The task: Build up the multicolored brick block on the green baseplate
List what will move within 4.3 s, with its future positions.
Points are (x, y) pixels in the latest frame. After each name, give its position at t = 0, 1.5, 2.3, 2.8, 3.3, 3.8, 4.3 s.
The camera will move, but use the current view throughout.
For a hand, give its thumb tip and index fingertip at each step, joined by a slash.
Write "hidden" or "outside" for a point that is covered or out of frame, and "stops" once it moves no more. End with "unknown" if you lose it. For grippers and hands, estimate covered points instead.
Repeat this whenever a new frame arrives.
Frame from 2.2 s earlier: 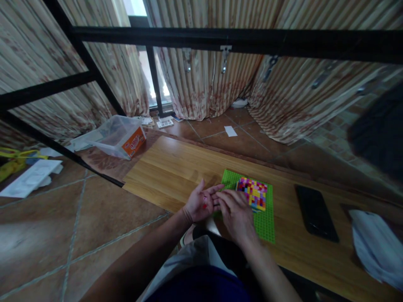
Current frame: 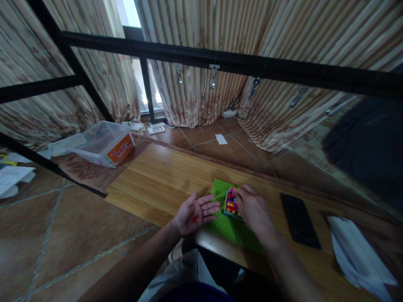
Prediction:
small red brick: (195, 219) (195, 219) (194, 220) (195, 219) (206, 214) (219, 209) (237, 193)
right hand: (236, 193)/(232, 196) (241, 191)/(237, 191) (237, 190)/(235, 188) (232, 208)/(226, 204) (195, 219)/(190, 217) (219, 213)/(216, 207) (240, 195)/(237, 193)

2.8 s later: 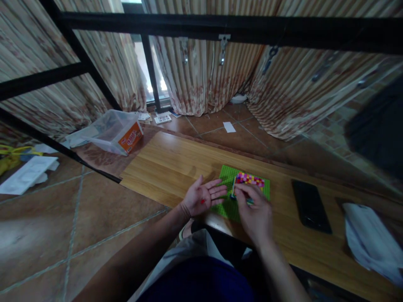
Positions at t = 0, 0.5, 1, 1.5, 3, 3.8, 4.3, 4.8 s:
small red brick: (203, 202) (214, 198) (226, 192) (244, 178) hidden hidden hidden hidden
left hand: (202, 176)/(221, 182) (201, 176)/(221, 182) (203, 177)/(221, 181) (204, 177)/(221, 182) (207, 178)/(221, 183) (278, 194)/(271, 176) (275, 194)/(271, 177) (279, 193)/(274, 173)
right hand: (239, 191)/(233, 187) (202, 202)/(198, 200) (226, 195)/(223, 190) (248, 180)/(245, 178) (272, 189)/(269, 184) (279, 226)/(270, 221) (278, 226)/(269, 219) (282, 229)/(272, 223)

